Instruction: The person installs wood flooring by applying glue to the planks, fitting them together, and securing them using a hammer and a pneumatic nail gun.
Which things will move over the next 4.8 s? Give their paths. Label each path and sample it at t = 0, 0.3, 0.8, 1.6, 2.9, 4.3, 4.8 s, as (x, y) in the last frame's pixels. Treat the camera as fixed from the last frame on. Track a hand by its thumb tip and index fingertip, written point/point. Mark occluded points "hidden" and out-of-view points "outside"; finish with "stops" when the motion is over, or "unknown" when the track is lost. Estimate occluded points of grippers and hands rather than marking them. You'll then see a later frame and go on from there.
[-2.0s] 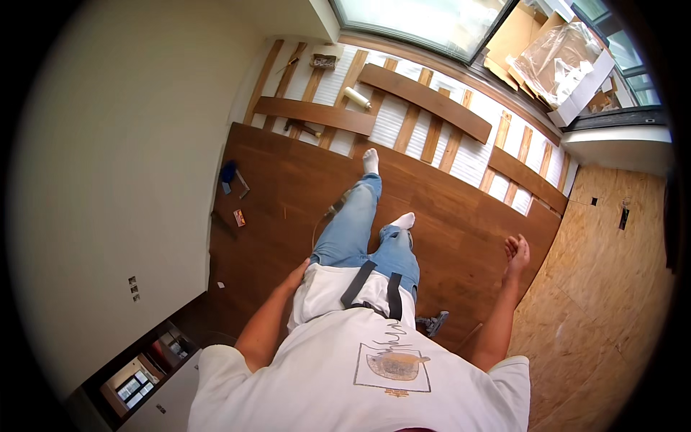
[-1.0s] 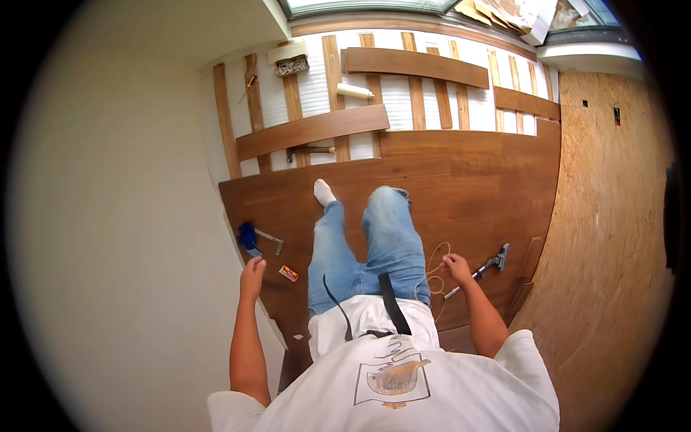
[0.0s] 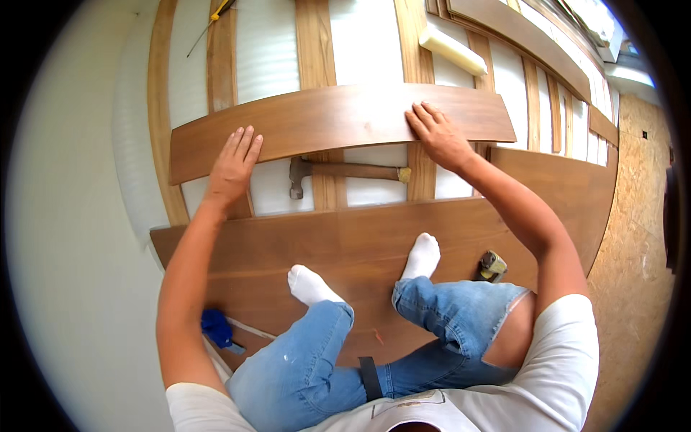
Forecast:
brown wooden floor plank: (335, 117) (332, 84) (358, 80) (325, 90) (271, 83) (356, 79) hidden
white glue bottle: (453, 52) (453, 52) (444, 44) (496, 30) (185, 192) (348, 209) (483, 189)
left hand: (244, 153)/(260, 133) (218, 105)/(224, 90) (215, 109)/(219, 95) (223, 112)/(222, 104) (154, 121)/(156, 109) (149, 119)/(150, 107) unknown
right hand: (425, 127)/(411, 109) (437, 83)/(443, 73) (455, 62)/(460, 50) (501, 29)/(490, 13) (184, 206)/(182, 184) (391, 196)/(387, 169) (490, 184)/(490, 170)

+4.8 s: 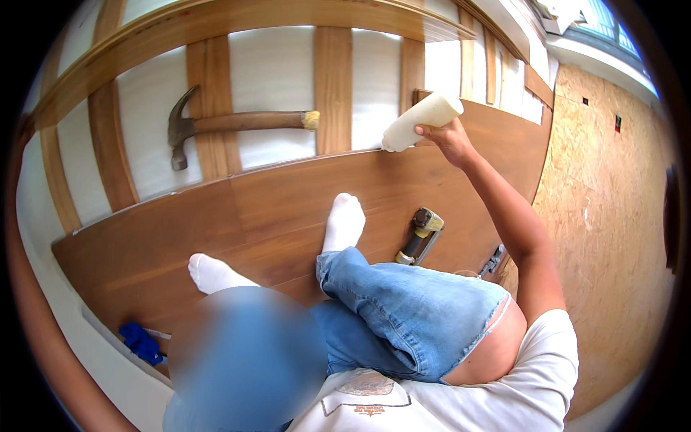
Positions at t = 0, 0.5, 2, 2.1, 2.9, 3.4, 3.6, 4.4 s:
brown wooden floor plank: hidden hidden (246, 35) (249, 36) (255, 57) (229, 82) (218, 90) (232, 131)
white glue bottle: (421, 121) (461, 123) (479, 158) stops
claw hammer with wooden handle: (238, 122) (238, 122) (238, 122) (238, 122) (250, 178) (318, 209) (299, 54) (320, 65)
right hand: (419, 128)/(417, 112) (432, 137)/(436, 120) (464, 157)/(457, 151) (464, 159)/(458, 152) (282, 190)/(286, 174) (332, 225)/(333, 204) (312, 80)/(321, 67) (322, 92)/(334, 83)

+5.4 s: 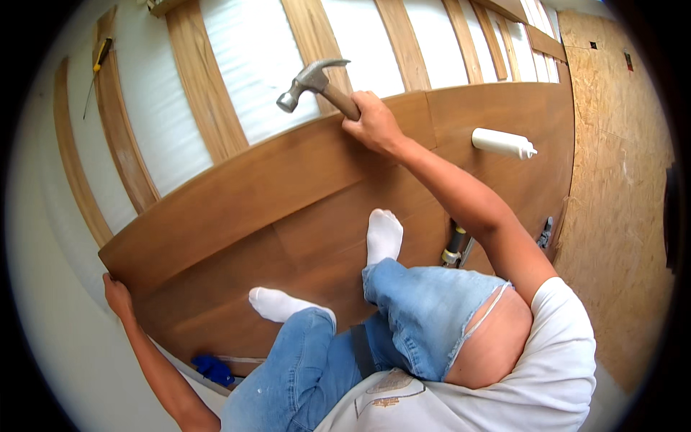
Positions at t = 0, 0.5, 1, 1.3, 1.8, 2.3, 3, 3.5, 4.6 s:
brown wooden floor plank: (270, 179) (247, 185) (245, 180) (246, 179) (238, 179) (252, 183) stops
claw hammer with wooden handle: (337, 98) (363, 87) (288, 53) (292, 62) (300, 68) (321, 35) (324, 39) (330, 63) (338, 66)
blue cloth: (214, 369) (214, 369) (214, 369) (214, 369) (214, 369) (215, 383) (184, 356) (230, 252) (309, 170)
left hand: (113, 279)/(110, 271) (128, 261)/(119, 260) (147, 257)/(123, 255) (149, 259)/(125, 258) (152, 261)/(118, 259) (190, 355)/(180, 364) (179, 358)/(172, 347) (271, 250)/(255, 224) (293, 197)/(304, 177)
right hand: (350, 118)/(353, 108) (334, 87)/(345, 85) (293, 67)/(298, 62) (298, 69)/(301, 64) (307, 75)/(309, 68) (315, 46)/(328, 34) (326, 49)/(328, 39) (386, 93)/(382, 80) (444, 241)/(458, 240)

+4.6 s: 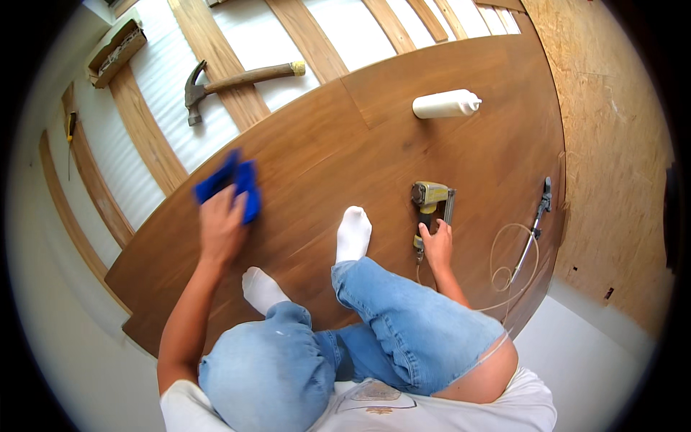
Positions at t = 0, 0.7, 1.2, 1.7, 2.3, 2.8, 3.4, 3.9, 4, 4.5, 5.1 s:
blue cloth: (230, 187) (150, 343) stops
olive-yellow pneumatic nail gun: (431, 210) (406, 168) (133, 197) (68, 288) (95, 316) (91, 327) (83, 317) (64, 280) (72, 266) (92, 264) (96, 253)
left hand: (237, 215)/(240, 194) (205, 349)/(199, 354) (179, 284)/(182, 281) (139, 287)/(146, 272) (89, 318)/(89, 299) (92, 321)/(89, 307) (84, 314)/(80, 300) (106, 258)/(119, 251) (114, 244)/(131, 234) (150, 252)/(159, 247) (154, 248)/(167, 242)
right hand: (422, 225)/(440, 221) (413, 194)/(417, 186) (177, 180)/(187, 174) (74, 272)/(82, 270) (101, 306)/(106, 299) (98, 315)/(95, 307) (90, 305)/(88, 296) (69, 254)/(76, 250) (81, 235)/(89, 235) (109, 240)/(115, 240) (116, 240)/(124, 239)

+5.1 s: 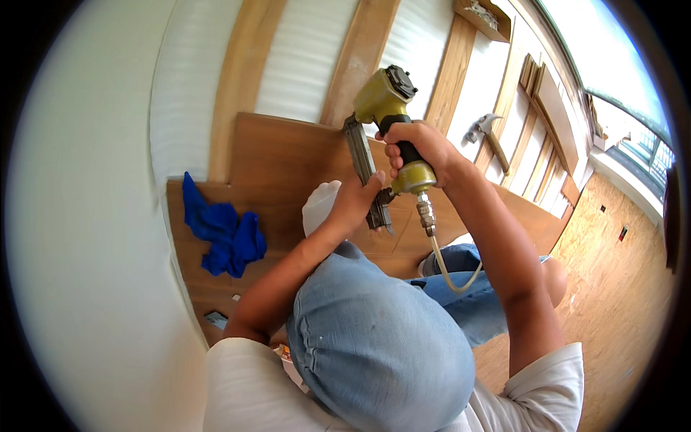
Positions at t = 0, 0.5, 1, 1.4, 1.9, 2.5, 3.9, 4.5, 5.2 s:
olive-yellow pneumatic nail gun: (389, 132) (438, 152) (464, 162) (467, 165) (504, 180) (507, 181) (517, 251) (527, 194) (528, 193)
left hand: (380, 173)/(381, 176) (393, 207)/(384, 204) (358, 227)/(361, 220) (359, 223)/(357, 219) (343, 201)/(360, 179) (330, 185)/(340, 154) (300, 156)/(297, 139) (381, 114)/(373, 111) (384, 119)/(380, 114)
right hand: (388, 138)/(384, 143) (440, 161)/(428, 160) (465, 174)/(455, 172) (468, 176)/(460, 176) (504, 186)/(498, 185) (505, 187)/(504, 189) (514, 259)/(511, 251) (529, 198)/(525, 200) (529, 198)/(526, 201)

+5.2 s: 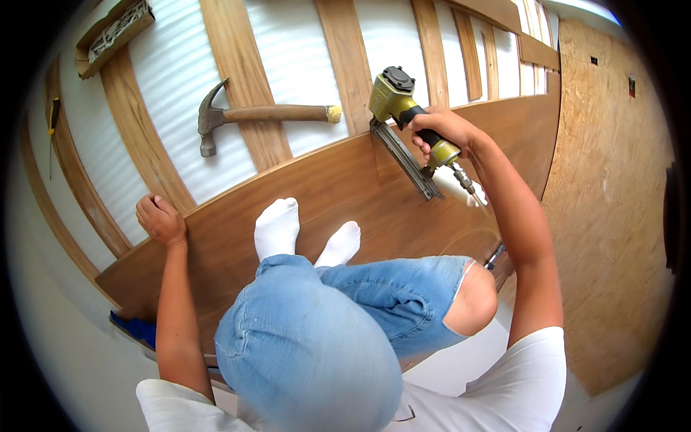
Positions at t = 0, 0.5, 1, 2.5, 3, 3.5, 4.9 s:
white glue bottle: (458, 186) (458, 186) (458, 186) (456, 185) (444, 107) (401, 24) hidden
olive-yellow pneumatic nail gun: (408, 119) (420, 121) (524, 173) (475, 184) (472, 184) (515, 172) (523, 136)
left hand: (157, 197)/(153, 195) (158, 194)/(153, 192) (154, 196)/(148, 196) (425, 191)/(448, 167) (428, 123)/(425, 94) (397, 37)/(378, 19) (484, 71)/(486, 68)
right hand: (412, 126)/(412, 133) (425, 133)/(418, 129) (514, 185)/(533, 169) (463, 188)/(483, 188) (461, 192)/(481, 185) (504, 177)/(526, 175) (514, 133)/(526, 137)

